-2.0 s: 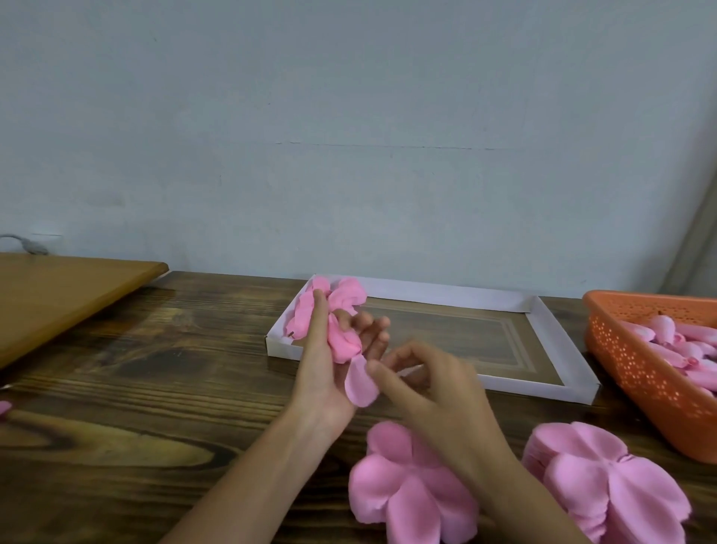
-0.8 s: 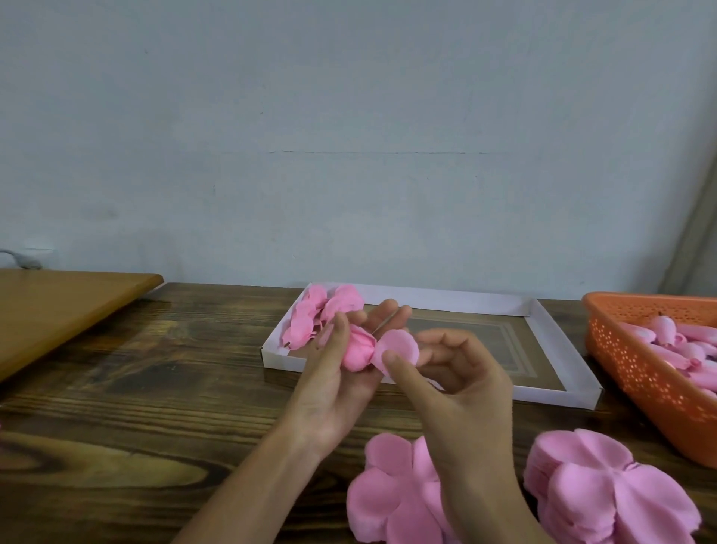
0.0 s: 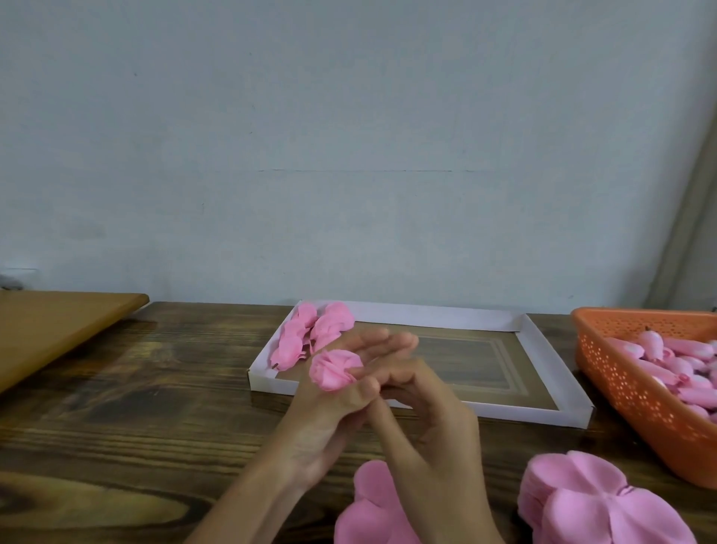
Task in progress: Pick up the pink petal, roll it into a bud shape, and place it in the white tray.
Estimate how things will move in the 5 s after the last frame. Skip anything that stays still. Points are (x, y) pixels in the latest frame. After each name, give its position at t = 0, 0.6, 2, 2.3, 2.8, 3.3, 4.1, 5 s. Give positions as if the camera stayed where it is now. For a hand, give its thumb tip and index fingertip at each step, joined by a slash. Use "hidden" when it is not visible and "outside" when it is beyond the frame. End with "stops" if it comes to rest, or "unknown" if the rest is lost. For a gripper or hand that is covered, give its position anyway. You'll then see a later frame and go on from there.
pink foam rose: (335, 369) (336, 370) (370, 403) (362, 392) (358, 380) (361, 390) (364, 397) (354, 389)
left hand: (388, 368)/(393, 325) (390, 383)/(394, 317) (418, 416)/(416, 359) (407, 403)/(404, 388) (410, 390)/(392, 350) (417, 399)/(397, 332) (407, 400)/(419, 361) (392, 404)/(400, 415)
right hand: (364, 392)/(365, 386) (363, 399)/(351, 369) (387, 386)/(381, 379) (408, 355)/(397, 350) (394, 377)/(389, 381) (375, 402)/(377, 386) (382, 391)/(372, 381) (366, 405)/(355, 391)

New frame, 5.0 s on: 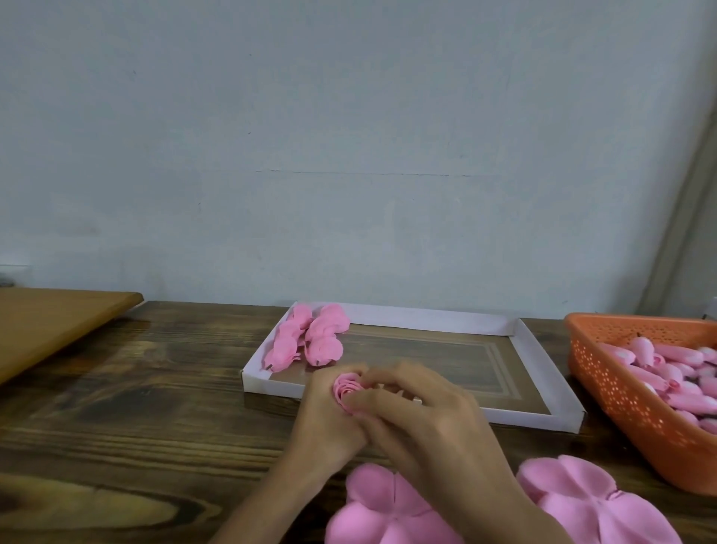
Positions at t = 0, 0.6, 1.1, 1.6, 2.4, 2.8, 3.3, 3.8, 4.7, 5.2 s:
pink foam rose: (347, 391) (346, 396) (347, 394) (354, 399) (352, 394) (356, 387) (370, 362) (367, 365) (385, 357) (346, 380)
left hand: (386, 406)/(393, 418) (380, 396)/(374, 401) (394, 403)/(396, 389) (403, 407)/(390, 381) (384, 367)/(402, 368) (380, 352)/(389, 335) (380, 353)/(389, 344) (381, 362)/(385, 339) (393, 370)/(405, 340) (392, 357)/(401, 367)
right hand: (359, 407)/(348, 394) (362, 403)/(352, 393) (372, 397)/(368, 374) (371, 404)/(370, 376) (348, 414)/(360, 396) (360, 400)/(359, 391) (378, 382)/(394, 366) (385, 379)/(389, 378) (385, 387)/(401, 365) (354, 405)/(356, 380)

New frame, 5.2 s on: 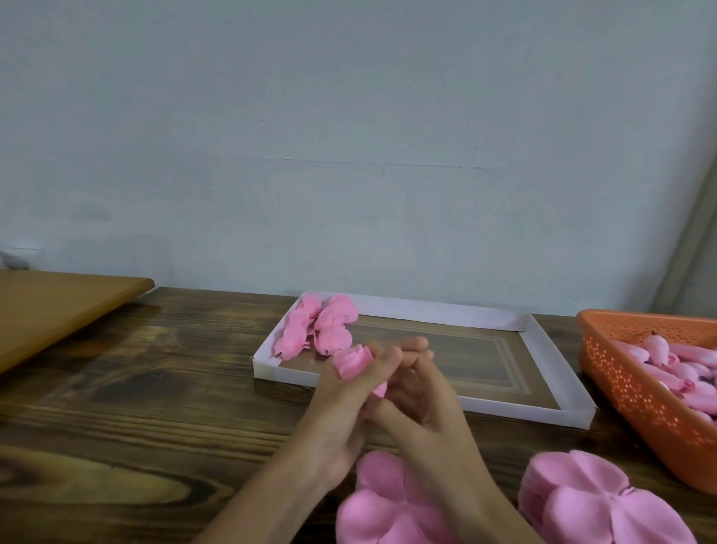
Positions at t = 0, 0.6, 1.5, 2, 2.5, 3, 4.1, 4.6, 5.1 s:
pink foam rose: (358, 368) (337, 358) (346, 376) (361, 387) (363, 388) (366, 389) (352, 380) (352, 384) (359, 328)
left hand: (406, 347)/(412, 357) (379, 348)/(366, 370) (369, 382)/(355, 389) (402, 349)/(406, 354) (399, 348)/(396, 376) (389, 341)/(373, 388) (379, 380)/(355, 394) (385, 351)/(380, 345) (327, 324)/(348, 333)
right hand: (366, 393)/(369, 369) (419, 387)/(378, 346) (388, 412)/(343, 376) (356, 405)/(368, 357) (348, 416)/(354, 380) (359, 391)/(357, 402) (391, 414)/(353, 384) (350, 403)/(360, 367) (359, 330)/(365, 334)

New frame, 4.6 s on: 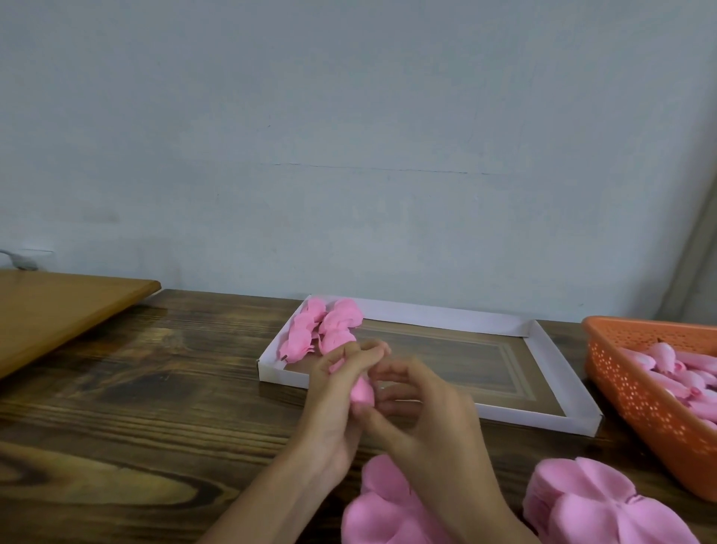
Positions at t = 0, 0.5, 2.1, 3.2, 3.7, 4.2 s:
pink foam rose: (358, 388) (365, 333) (368, 312) stops
left hand: (391, 356)/(386, 349) (333, 329)/(354, 338) unknown
right hand: (356, 407)/(367, 372) (365, 335)/(371, 338) unknown

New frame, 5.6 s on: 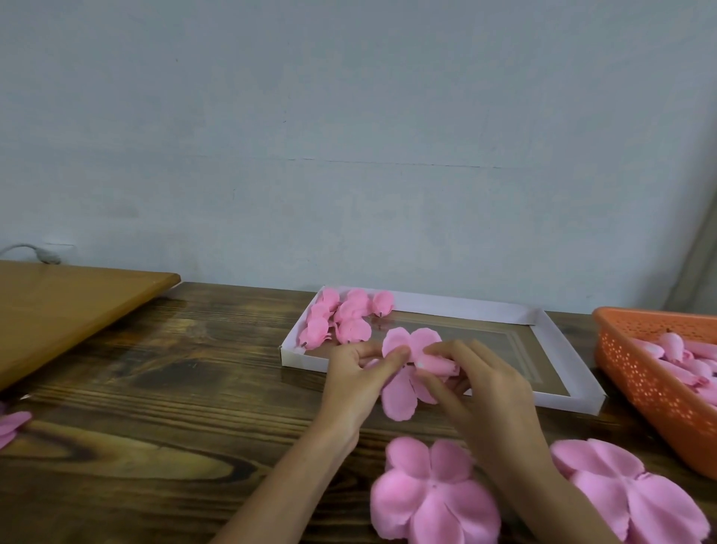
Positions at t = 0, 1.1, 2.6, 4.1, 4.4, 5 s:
pink five-lobed petal sheet: (407, 370) (420, 373) (411, 367) (427, 376) (405, 390) (401, 384)
pink foam bud core: (436, 365) (448, 353) (436, 357) (453, 358) (427, 375) (416, 382)
left hand: (403, 348)/(411, 352) (426, 357)/(429, 348) (416, 342)/(422, 345) (401, 330)/(423, 350) (401, 331)/(410, 348) (390, 325)/(418, 365)
right hand: (418, 377)/(429, 363) (430, 367)/(446, 352) (419, 374)/(427, 356) (427, 368)/(441, 352) (401, 390)/(414, 371) (398, 390)/(410, 372)

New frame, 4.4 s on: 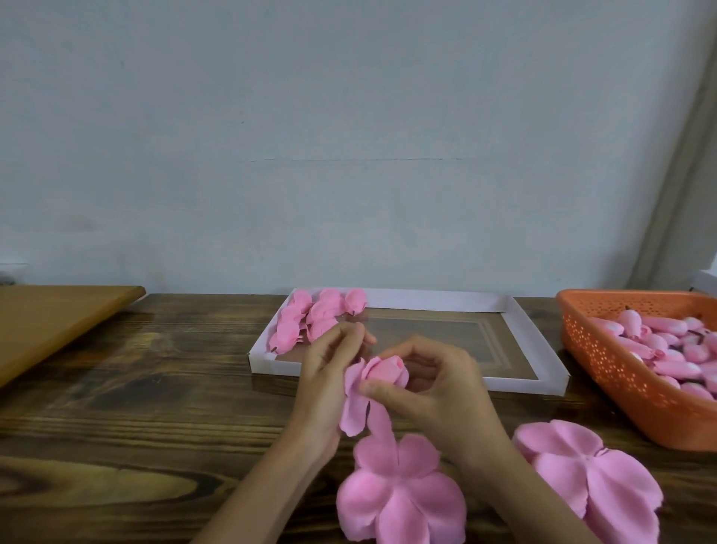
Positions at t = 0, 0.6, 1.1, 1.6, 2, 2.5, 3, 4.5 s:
pink five-lobed petal sheet: (367, 388) (365, 382) (350, 387) (333, 392) (342, 387) (350, 381) (348, 393) (346, 367)
pink foam bud core: (388, 371) (380, 379) (348, 370) (328, 371) (340, 368) (355, 366) (334, 376) (347, 364)
left hand: (363, 329)/(373, 345) (352, 324)/(382, 362) (344, 324)/(367, 360) (313, 323)/(333, 369) (315, 316)/(358, 369) (314, 314)/(372, 353) (339, 316)/(337, 358) (332, 311)/(366, 340)
right hand: (362, 389)/(375, 368) (362, 389)/(371, 369) (347, 394)/(344, 361) (339, 401)/(343, 401) (340, 391)/(345, 383) (344, 395)/(350, 385) (374, 366)/(400, 382) (345, 391)/(362, 374)

